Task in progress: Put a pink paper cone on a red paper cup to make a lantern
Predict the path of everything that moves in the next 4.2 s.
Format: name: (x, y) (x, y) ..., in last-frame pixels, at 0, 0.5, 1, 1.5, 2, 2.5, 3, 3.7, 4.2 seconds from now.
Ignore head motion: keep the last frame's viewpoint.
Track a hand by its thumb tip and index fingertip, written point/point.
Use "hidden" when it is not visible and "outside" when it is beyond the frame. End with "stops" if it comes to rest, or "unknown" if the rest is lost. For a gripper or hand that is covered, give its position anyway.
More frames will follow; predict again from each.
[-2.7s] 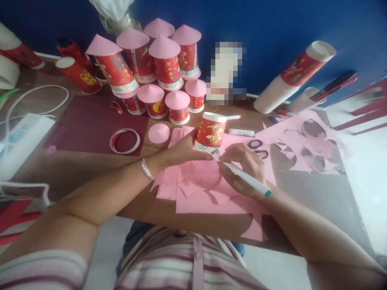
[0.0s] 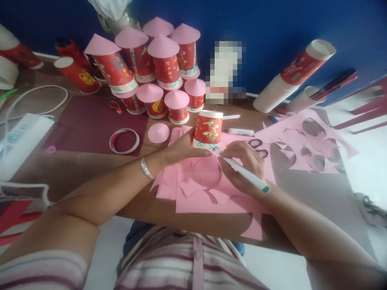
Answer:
white marker with green end: (243, 172) (248, 171) (254, 168) (253, 167) (246, 171) (246, 171) (245, 171) stops
left hand: (215, 155)/(215, 138) (214, 155)/(214, 134) (213, 155)/(216, 135) (214, 149)/(216, 123) (214, 151)/(211, 128) (213, 155)/(217, 134) (215, 154)/(217, 138) stops
right hand: (222, 157)/(222, 159) (223, 157)/(224, 160) (226, 160)/(229, 159) (225, 158)/(228, 159) (220, 164)/(222, 164) (223, 157)/(224, 157) stops

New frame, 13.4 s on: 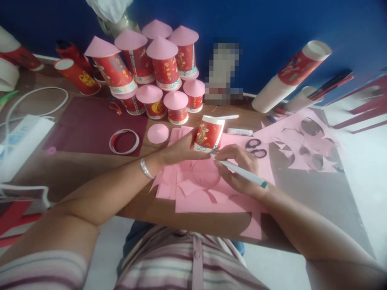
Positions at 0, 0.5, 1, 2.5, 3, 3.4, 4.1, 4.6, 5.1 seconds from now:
white marker with green end: (240, 171) (243, 173) (243, 172) (241, 173) (241, 172) (241, 171) (251, 166) (247, 150) (236, 156)
left hand: (216, 156)/(214, 140) (215, 159)/(216, 141) (214, 157)/(214, 141) (215, 157)/(212, 137) (216, 157)/(213, 138) (216, 159)/(214, 142) (214, 156)/(214, 133) (211, 154)/(214, 129) (211, 153)/(214, 127)
right hand: (217, 160)/(217, 162) (221, 159)/(220, 162) (222, 157)/(222, 161) (219, 158)/(219, 160) (220, 156)/(219, 159) (220, 156)/(219, 159) (225, 154)/(226, 154) (234, 141)/(228, 140) (224, 147)/(222, 149)

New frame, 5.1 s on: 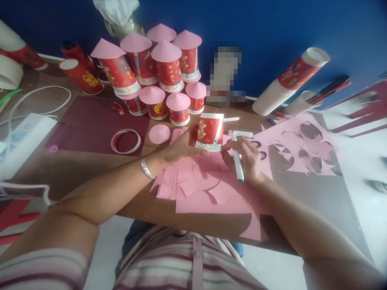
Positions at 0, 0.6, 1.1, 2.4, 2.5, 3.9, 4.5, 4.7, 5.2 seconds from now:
white marker with green end: (237, 158) (230, 164) (237, 166) (242, 172) (241, 173) (240, 174) (244, 175) (244, 175) (251, 166)
left hand: (213, 154)/(215, 129) (217, 157)/(216, 136) (219, 153)/(215, 137) (217, 155)/(211, 135) (217, 155)/(212, 135) (217, 156)/(213, 134) (216, 156)/(214, 139) (216, 157)/(214, 138) (218, 156)/(216, 140)
right hand: (225, 148)/(223, 150) (221, 154)/(215, 153) (222, 156)/(217, 146) (221, 159)/(223, 157) (221, 159)/(224, 159) (220, 159)/(223, 160) (221, 158)/(226, 162) (218, 159)/(223, 162) (229, 155)/(226, 158)

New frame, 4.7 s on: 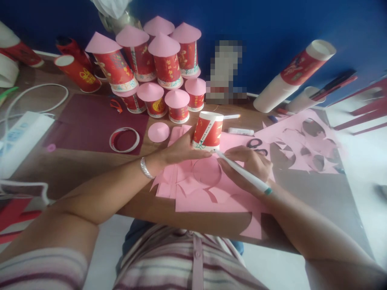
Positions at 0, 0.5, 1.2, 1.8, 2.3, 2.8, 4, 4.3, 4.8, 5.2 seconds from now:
white marker with green end: (245, 173) (252, 165) (252, 161) (255, 153) (252, 152) (240, 170) (244, 168) (245, 165) stops
right hand: (219, 157)/(223, 160) (229, 153)/(226, 156) (221, 153)/(226, 153) (227, 151)/(234, 154) (230, 149)/(234, 150) (224, 159)/(221, 161) (222, 157)/(224, 157) (223, 155)/(226, 155) (224, 153)/(226, 155) (225, 152)/(228, 153)

